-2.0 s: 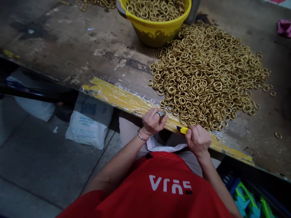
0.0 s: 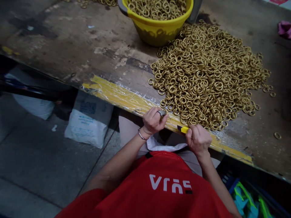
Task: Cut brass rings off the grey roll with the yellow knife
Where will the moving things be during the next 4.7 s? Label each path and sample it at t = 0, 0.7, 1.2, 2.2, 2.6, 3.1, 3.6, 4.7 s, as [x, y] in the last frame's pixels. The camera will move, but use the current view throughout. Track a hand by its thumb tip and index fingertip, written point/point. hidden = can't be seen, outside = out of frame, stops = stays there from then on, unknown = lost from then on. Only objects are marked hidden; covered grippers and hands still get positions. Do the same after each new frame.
left hand: [166, 115]/[163, 117] [167, 115]/[163, 117] [167, 115]/[163, 117] [167, 115]/[163, 117] [167, 115]/[163, 117] [166, 115]/[163, 117] [166, 116]/[163, 117] [161, 123]/[160, 124]

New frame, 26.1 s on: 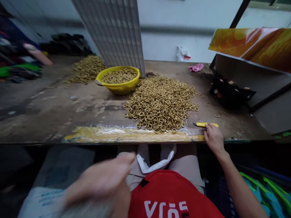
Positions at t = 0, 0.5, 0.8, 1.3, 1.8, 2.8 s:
yellow utility knife: [206, 125] [200, 121] [195, 122] [149, 126] [148, 130] [156, 133]
brass ring: hidden hidden hidden [137, 131] [145, 136] [152, 144]
right hand: [206, 131]/[204, 125] [204, 125]/[204, 122] [191, 124]/[194, 123] [146, 129]/[147, 129] [145, 136]/[146, 132] [151, 139]/[153, 142]

